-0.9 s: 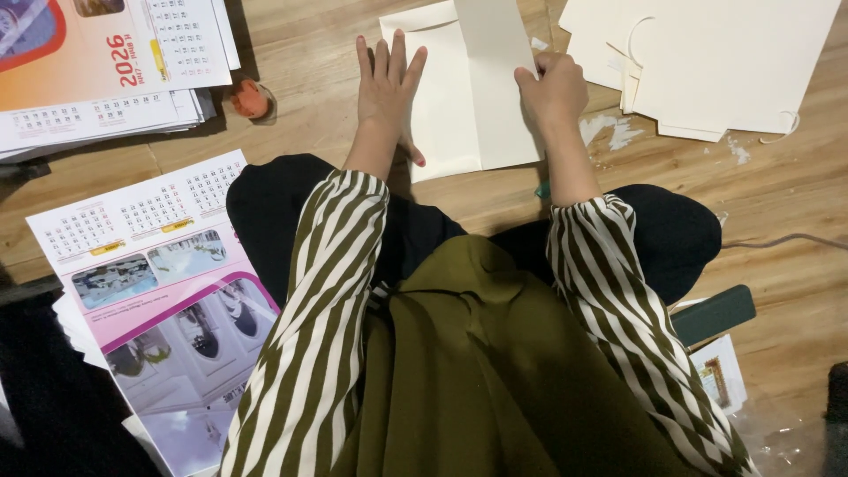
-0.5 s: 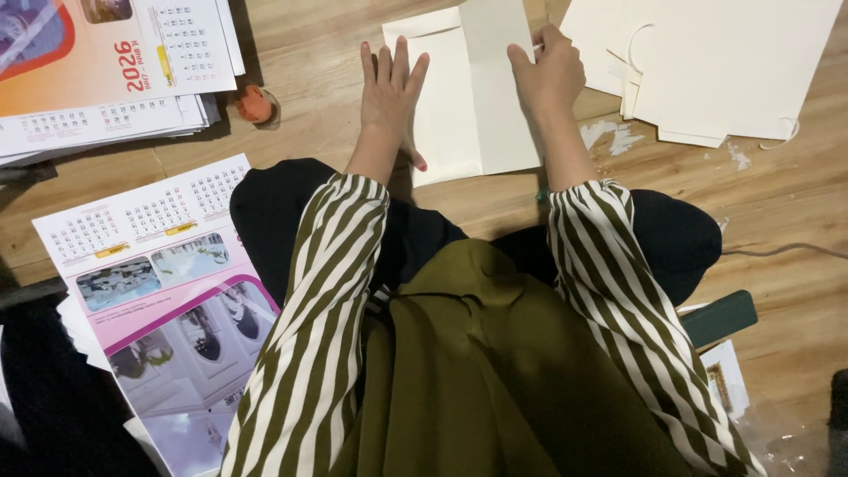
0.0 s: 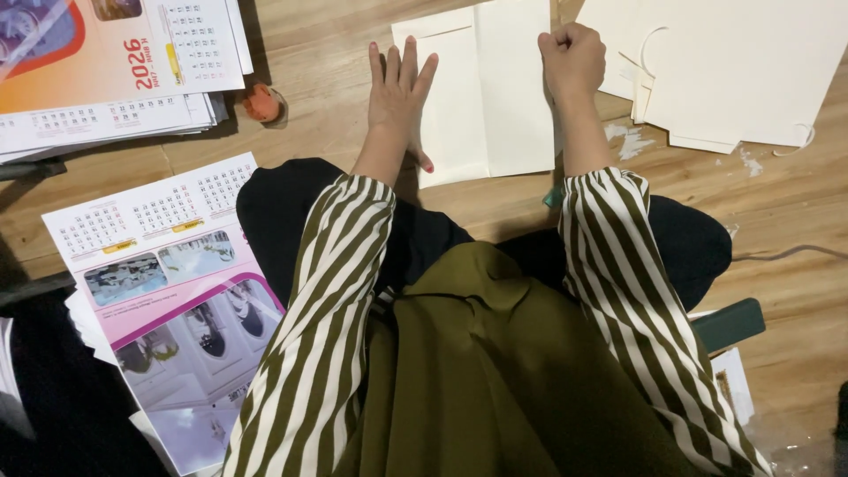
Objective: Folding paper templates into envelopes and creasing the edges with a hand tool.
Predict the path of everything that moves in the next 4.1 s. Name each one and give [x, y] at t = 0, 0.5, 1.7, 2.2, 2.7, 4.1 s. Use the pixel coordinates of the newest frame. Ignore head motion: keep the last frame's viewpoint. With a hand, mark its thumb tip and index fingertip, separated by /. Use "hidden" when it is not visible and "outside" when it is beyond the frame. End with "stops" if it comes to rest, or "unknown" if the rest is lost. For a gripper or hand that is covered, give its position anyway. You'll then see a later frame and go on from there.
cream paper envelope template: [476, 93] [472, 88] [476, 104] [482, 101] [479, 99] [449, 97]
right hand: [547, 39]/[551, 54] [472, 74]/[467, 63] [509, 22]/outside [544, 96]/[536, 82] [546, 93]/[536, 78] [470, 101]/[481, 54]

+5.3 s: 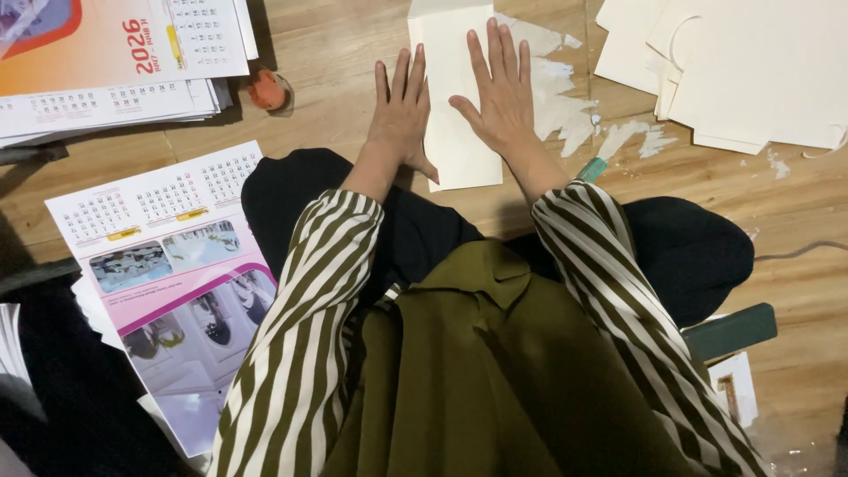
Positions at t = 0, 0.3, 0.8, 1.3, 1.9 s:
cream paper envelope template: [457, 90] [457, 90] [453, 96] [455, 106] [452, 107]
left hand: [433, 177]/[419, 67] [433, 177]/[419, 61] [426, 181]/[419, 63] [425, 183]/[418, 62] [419, 190]/[417, 66]
right hand: [445, 96]/[471, 34] [441, 89]/[474, 26] [434, 137]/[453, 72] [428, 205]/[427, 140] [448, 232]/[428, 180]

